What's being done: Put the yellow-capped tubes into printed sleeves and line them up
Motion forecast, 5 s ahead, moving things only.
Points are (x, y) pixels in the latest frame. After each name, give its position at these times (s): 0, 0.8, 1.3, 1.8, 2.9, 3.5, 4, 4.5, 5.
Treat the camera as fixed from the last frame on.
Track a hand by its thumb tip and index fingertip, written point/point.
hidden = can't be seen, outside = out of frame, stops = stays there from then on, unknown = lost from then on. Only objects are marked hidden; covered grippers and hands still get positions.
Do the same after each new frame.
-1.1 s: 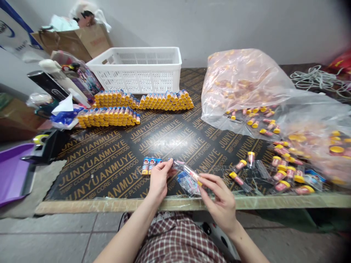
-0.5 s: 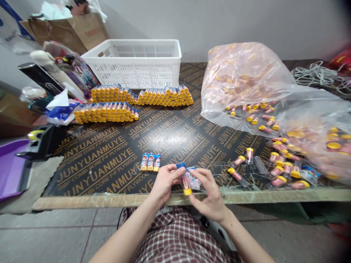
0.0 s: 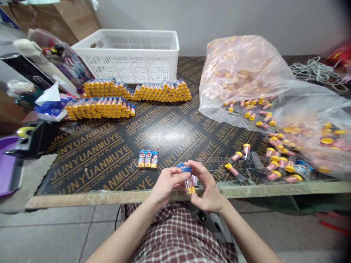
yellow-capped tube: (189, 181) (144, 156) (135, 159) stops
yellow-capped tube: (233, 171) (232, 170) (232, 170) (230, 168) (195, 167) (190, 182) (190, 182) (147, 155) hidden
yellow-capped tube: (236, 157) (236, 157) (236, 157) (236, 157) (236, 157) (236, 157) (236, 157) (236, 157) (222, 159)
blue printed sleeve: (188, 176) (144, 153) (135, 157) stops
blue printed sleeve: hidden hidden hidden (180, 170) (178, 158) (189, 175) (189, 176) (148, 152) hidden
left hand: (192, 174)/(189, 177) (153, 154)/(146, 155) (166, 159)/(164, 161) (178, 168)/(177, 170) (173, 153)/(174, 159) (193, 174)/(190, 175) (194, 176)/(189, 176) (156, 154)/(149, 155) (150, 154)/(147, 156)
right hand: (195, 193)/(190, 163) (203, 176)/(216, 150) (226, 165)/(230, 159) (226, 166)/(226, 154) (202, 180)/(199, 170) (195, 191)/(192, 163) (196, 194)/(194, 164) (214, 166)/(217, 146) (222, 160)/(218, 156)

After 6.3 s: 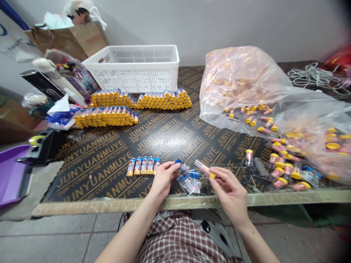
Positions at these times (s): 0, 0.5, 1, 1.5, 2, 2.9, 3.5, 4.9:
yellow-capped tube: (205, 169) (203, 170) (205, 169) (202, 171) (189, 177) (191, 188) (124, 168) (125, 167)
yellow-capped tube: (249, 156) (249, 156) (249, 156) (249, 156) (249, 156) (249, 156) (246, 153) (208, 171)
blue printed sleeve: (182, 165) (183, 163) (185, 174) (180, 164) (182, 167) (189, 181) (125, 166) (126, 165)
left hand: (183, 165)/(180, 165) (182, 163)/(182, 171) (183, 171)/(183, 172) (178, 158)/(177, 164) (184, 164)/(182, 161) (194, 181)/(191, 180) (131, 159)/(124, 163) (184, 165)/(180, 163)
right hand: (212, 180)/(209, 171) (210, 181)/(207, 172) (212, 180)/(209, 172) (209, 183)/(206, 173) (200, 187)/(193, 175) (194, 200)/(192, 169) (241, 152)/(243, 149) (215, 182)/(214, 174)

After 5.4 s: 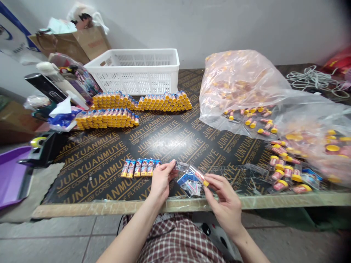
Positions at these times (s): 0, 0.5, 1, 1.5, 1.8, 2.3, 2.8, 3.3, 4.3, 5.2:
yellow-capped tube: (199, 175) (191, 186) (194, 191) (145, 167) (119, 169) stops
yellow-capped tube: hidden hidden hidden hidden hidden hidden (266, 159) (236, 167) (203, 173) (191, 191)
blue printed sleeve: (181, 167) (187, 177) (192, 185) (146, 162) (119, 167) stops
blue printed sleeve: hidden hidden hidden hidden hidden (181, 180) (185, 177) (185, 179) (181, 167) (189, 183)
left hand: (177, 161)/(176, 166) (191, 177)/(189, 174) (197, 187)/(195, 184) (152, 165)/(148, 164) (123, 165)/(116, 167) (184, 183)/(179, 183) (182, 178)/(180, 181) (183, 179)/(180, 183) (178, 161)/(178, 165) (196, 184)/(193, 183)
right hand: (207, 190)/(204, 181) (199, 193)/(198, 172) (199, 204)/(194, 173) (194, 185)/(196, 162) (194, 189)/(193, 167) (221, 172)/(222, 157) (260, 158)/(266, 156) (230, 170)/(238, 168) (210, 184)/(207, 175) (196, 200)/(191, 172)

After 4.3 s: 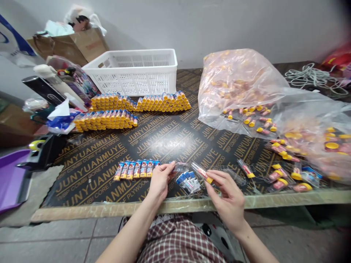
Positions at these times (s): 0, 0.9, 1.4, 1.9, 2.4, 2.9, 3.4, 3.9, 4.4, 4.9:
yellow-capped tube: (202, 173) (189, 191) (189, 190) (165, 166) (160, 169) stops
yellow-capped tube: (246, 169) (246, 169) (246, 169) (246, 169) (246, 169) (229, 172) (216, 174) (212, 174) (207, 174) (206, 169)
blue printed sleeve: (180, 167) (187, 184) (187, 185) (166, 165) (160, 168) stops
blue printed sleeve: hidden hidden hidden hidden (184, 180) (187, 177) (187, 177) (188, 175) (188, 173) (182, 164)
left hand: (177, 162)/(177, 166) (196, 185)/(193, 183) (196, 187)/(193, 185) (171, 167)/(165, 167) (182, 179)/(177, 179) (184, 178)/(183, 180) (182, 176)/(183, 176) (183, 176)/(183, 178) (182, 175)/(183, 175) (182, 163)/(180, 163)
right hand: (209, 184)/(206, 176) (196, 201)/(190, 173) (196, 203)/(191, 173) (200, 187)/(204, 161) (246, 172)/(246, 165) (229, 170)/(225, 168) (215, 173)/(211, 173) (211, 174)/(207, 175) (209, 178)/(205, 174) (212, 180)/(209, 171)

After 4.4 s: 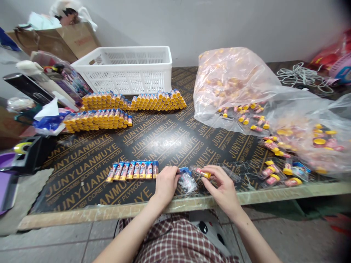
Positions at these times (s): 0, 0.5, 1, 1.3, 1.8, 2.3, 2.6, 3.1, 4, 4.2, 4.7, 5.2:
yellow-capped tube: (202, 172) (202, 167) (188, 173) (183, 179) (186, 191) (187, 191) (186, 190) (162, 168) (162, 164) stops
yellow-capped tube: hidden hidden hidden hidden (266, 172) (266, 172) (266, 172) (266, 172) (266, 164) (255, 164) (197, 170) (185, 176)
blue printed sleeve: (184, 172) (177, 163) (173, 163) (176, 168) (184, 182) (184, 185) (184, 184) (162, 165) stops
blue printed sleeve: hidden hidden hidden hidden hidden hidden hidden hidden (183, 174) (183, 173) (175, 164) (173, 165)
left hand: (178, 175)/(180, 175) (178, 162)/(175, 162) (171, 158)/(170, 164) (179, 165)/(178, 161) (191, 182)/(188, 184) (193, 185)/(189, 184) (193, 185)/(189, 184) (163, 164)/(156, 164) (181, 174)/(177, 172) (182, 175)/(180, 176) (175, 161)/(173, 163) (170, 158)/(170, 164)
right hand: (204, 177)/(201, 172) (208, 178)/(205, 170) (198, 186)/(193, 175) (193, 189)/(186, 178) (195, 200)/(188, 171) (195, 204)/(189, 172) (194, 203)/(190, 171) (194, 193)/(201, 162) (258, 163)/(264, 158) (249, 161)/(256, 149) (205, 182)/(203, 173) (196, 188)/(191, 178)

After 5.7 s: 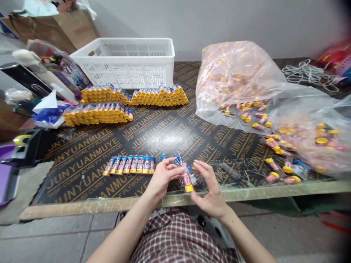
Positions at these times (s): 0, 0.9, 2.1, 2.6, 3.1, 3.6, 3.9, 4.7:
yellow-capped tube: (163, 158) (163, 158) (159, 162) (159, 163) (159, 163) (159, 163) (159, 163) hidden
yellow-capped tube: (186, 179) (191, 183) (165, 163) (165, 162) (164, 160) (164, 159) (164, 159) hidden
yellow-capped tube: (273, 165) (273, 165) (273, 165) (273, 165) (273, 165) (270, 156) (221, 161) (198, 164)
blue printed sleeve: (163, 156) (163, 156) (159, 159) (159, 162) (159, 162) (159, 162) (159, 162) hidden
blue printed sleeve: (181, 165) (190, 177) (164, 161) (164, 160) (164, 158) (164, 157) (164, 157) hidden
blue printed sleeve: hidden hidden hidden hidden (186, 170) (186, 171) (185, 171) (175, 157)
left hand: (186, 169)/(178, 159) (196, 177)/(191, 177) (164, 159)/(157, 156) (182, 168)/(178, 167) (183, 169)/(180, 168) (181, 170)/(181, 170) (182, 169)/(183, 171) (173, 153)/(171, 157)
right hand: (195, 188)/(194, 166) (196, 195)/(195, 164) unknown

